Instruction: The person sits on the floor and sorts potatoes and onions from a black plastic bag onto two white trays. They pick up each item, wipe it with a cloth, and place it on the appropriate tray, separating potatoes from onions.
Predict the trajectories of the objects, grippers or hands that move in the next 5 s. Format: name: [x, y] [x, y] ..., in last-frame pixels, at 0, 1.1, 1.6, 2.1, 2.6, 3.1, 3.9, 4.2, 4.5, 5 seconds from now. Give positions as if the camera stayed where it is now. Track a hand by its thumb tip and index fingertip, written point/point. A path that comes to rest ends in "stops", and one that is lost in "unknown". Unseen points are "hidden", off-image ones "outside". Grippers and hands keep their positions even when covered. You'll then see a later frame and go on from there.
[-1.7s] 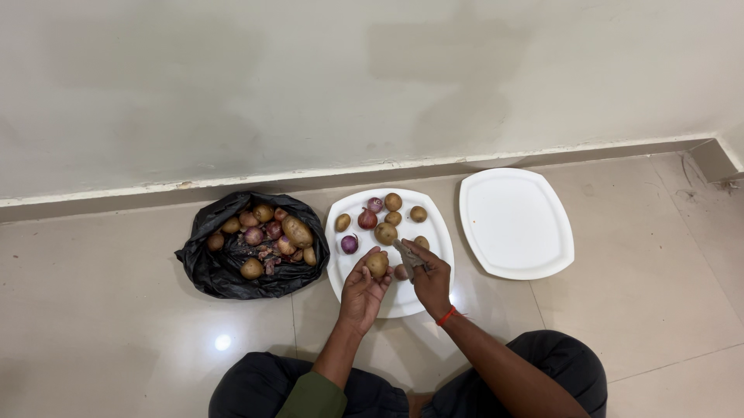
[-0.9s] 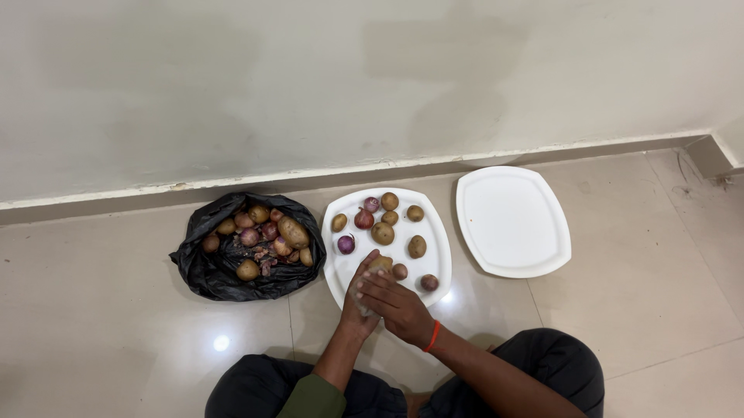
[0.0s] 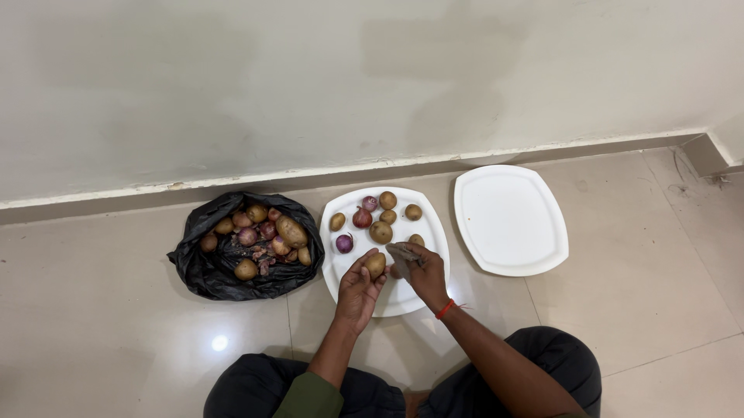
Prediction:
small grey cloth: [401, 257] [395, 261] [394, 262] [386, 264] [389, 265] [398, 265] [364, 300] [391, 262] [365, 293] [364, 286]
right hand: [412, 261]/[398, 246] [403, 265]/[392, 253] [402, 268]/[391, 252] [401, 278]/[384, 254] [397, 275]/[385, 251] [403, 263]/[390, 250] [382, 298]/[361, 287] [405, 271]/[388, 251] [382, 295]/[363, 287] [384, 291]/[362, 281]

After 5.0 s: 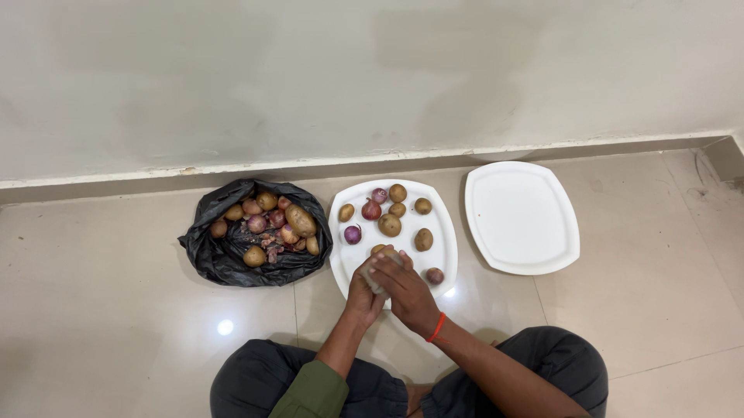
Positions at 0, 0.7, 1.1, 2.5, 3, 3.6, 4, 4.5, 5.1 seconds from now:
small grey cloth: [372, 278] [412, 249] [380, 271] [372, 282] [383, 269] [403, 254] [365, 293] [364, 291] [388, 276]
left hand: [376, 258]/[389, 249] [366, 254]/[382, 241] [369, 258]/[383, 245] [375, 262]/[381, 251] [377, 263]/[382, 245] [363, 255]/[377, 243] [368, 253]/[388, 242] [365, 252]/[393, 247] [359, 251]/[388, 245]
right hand: [392, 284]/[371, 272] [421, 253]/[414, 236] [403, 277]/[381, 260] [394, 282]/[373, 271] [405, 278]/[386, 258] [413, 258]/[402, 240] [386, 294]/[365, 288] [379, 304]/[364, 298] [401, 278]/[379, 269]

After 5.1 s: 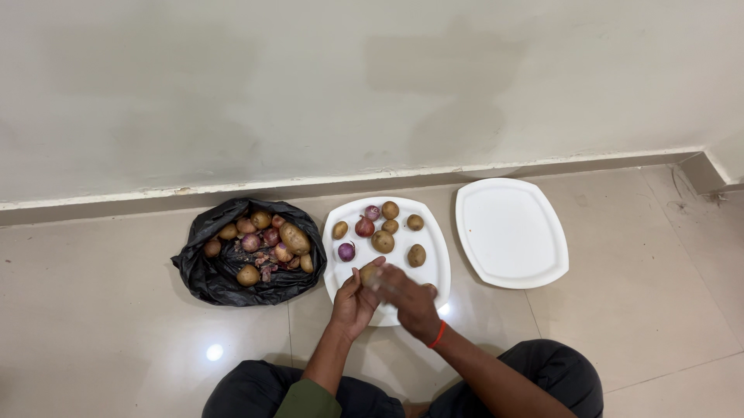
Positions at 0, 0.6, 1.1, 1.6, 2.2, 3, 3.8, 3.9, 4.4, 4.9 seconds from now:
small grey cloth: [382, 290] [365, 296] [364, 300] [379, 274] [382, 285] [395, 272] [375, 291] [391, 270] [389, 273] [381, 287]
left hand: [354, 266]/[381, 260] [352, 265]/[379, 258] [360, 268]/[384, 260] [364, 272]/[375, 253] [352, 268]/[379, 257] [363, 271]/[382, 262] [358, 270]/[374, 262] [357, 268]/[378, 261] [364, 269]/[383, 257] [375, 281]/[370, 253]
right hand: [395, 293]/[373, 283] [388, 304]/[363, 301] [385, 307]/[364, 304] [404, 289]/[379, 272] [397, 291]/[376, 279] [411, 282]/[392, 260] [390, 291]/[374, 283] [408, 279]/[389, 262] [407, 282]/[385, 264] [402, 287]/[379, 278]

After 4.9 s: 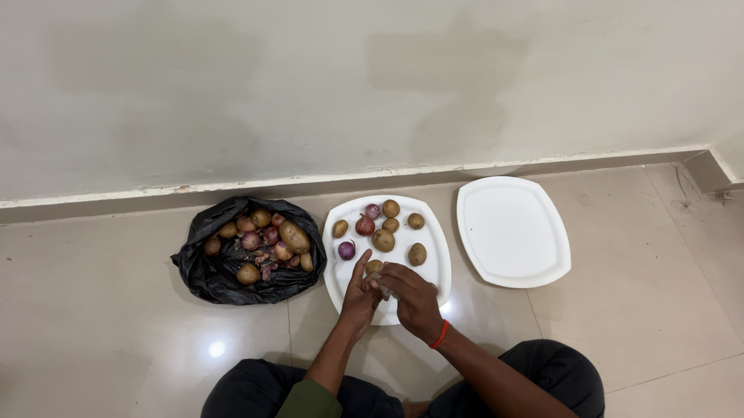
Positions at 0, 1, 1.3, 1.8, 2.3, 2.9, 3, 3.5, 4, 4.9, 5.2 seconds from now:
small grey cloth: [381, 287] [369, 293] [371, 292] [365, 297] [364, 296] [394, 271] [396, 270] [385, 276] [389, 278] [389, 273] [372, 285]
left hand: [375, 281]/[370, 252] [355, 268]/[379, 262] [353, 269]/[378, 264] [352, 268]/[376, 264] [353, 267]/[375, 263] [367, 268]/[382, 259] [367, 269]/[383, 259] [369, 271]/[384, 257] [373, 274]/[358, 245] [362, 265]/[380, 254] [361, 268]/[377, 257]
right hand: [402, 287]/[379, 278] [387, 296]/[365, 291] [386, 296]/[371, 292] [383, 301]/[364, 296] [383, 302]/[361, 294] [403, 277]/[392, 258] [405, 277]/[393, 255] [406, 285]/[385, 267] [403, 283]/[384, 268] [407, 284]/[388, 263] [401, 294]/[374, 280]

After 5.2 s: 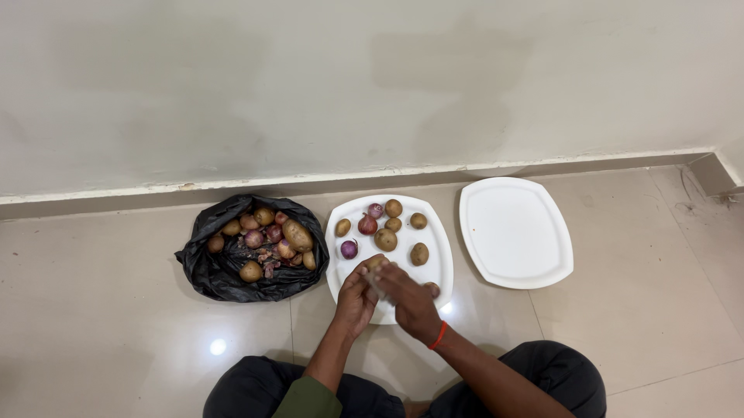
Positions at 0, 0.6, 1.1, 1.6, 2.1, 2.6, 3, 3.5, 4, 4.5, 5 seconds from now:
brown potato: [377, 267] [377, 269] [377, 270] [378, 275] [384, 281] [378, 274] [378, 270] [375, 267] [383, 271] stops
small grey cloth: [375, 283] [393, 275] [367, 296] [377, 279] [394, 273] [391, 271] [383, 276] [393, 272] [398, 269] [372, 294] [377, 290]
left hand: [364, 266]/[380, 256] [367, 266]/[378, 255] [357, 265]/[375, 252] [369, 269]/[378, 249] [369, 273]/[364, 247] [362, 265]/[380, 249] [371, 270]/[383, 257] [368, 269]/[375, 263] [387, 277]/[382, 262] [381, 286]/[383, 263] [383, 285]/[389, 270]
right hand: [404, 293]/[377, 278] [405, 285]/[390, 261] [388, 298]/[368, 289] [400, 288]/[380, 274] [409, 282]/[390, 263] [411, 281]/[391, 263] [407, 284]/[387, 267] [408, 282]/[393, 259] [408, 279]/[393, 257] [391, 299]/[369, 292] [396, 289]/[378, 285]

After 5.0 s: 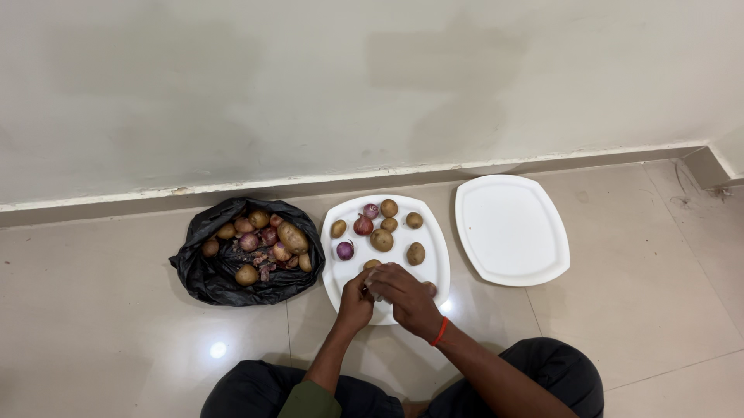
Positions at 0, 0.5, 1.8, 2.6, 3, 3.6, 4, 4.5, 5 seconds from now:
small grey cloth: [373, 291] [380, 273] [377, 282] [389, 278] [396, 275] [398, 270] [383, 273] [384, 270] [380, 276]
left hand: [379, 286]/[385, 270] [378, 281]/[383, 270] [375, 282]/[384, 284] [384, 287]/[373, 271] [377, 273]/[373, 261] [379, 279]/[367, 261] [379, 286]/[370, 268] [384, 287]/[374, 266] [375, 281]/[375, 264]
right hand: [392, 290]/[373, 286] [404, 284]/[381, 265] [399, 285]/[374, 274] [403, 282]/[383, 264] [405, 272]/[393, 258] [407, 266]/[399, 252] [407, 285]/[382, 264] [405, 282]/[384, 265] [398, 283]/[377, 278]

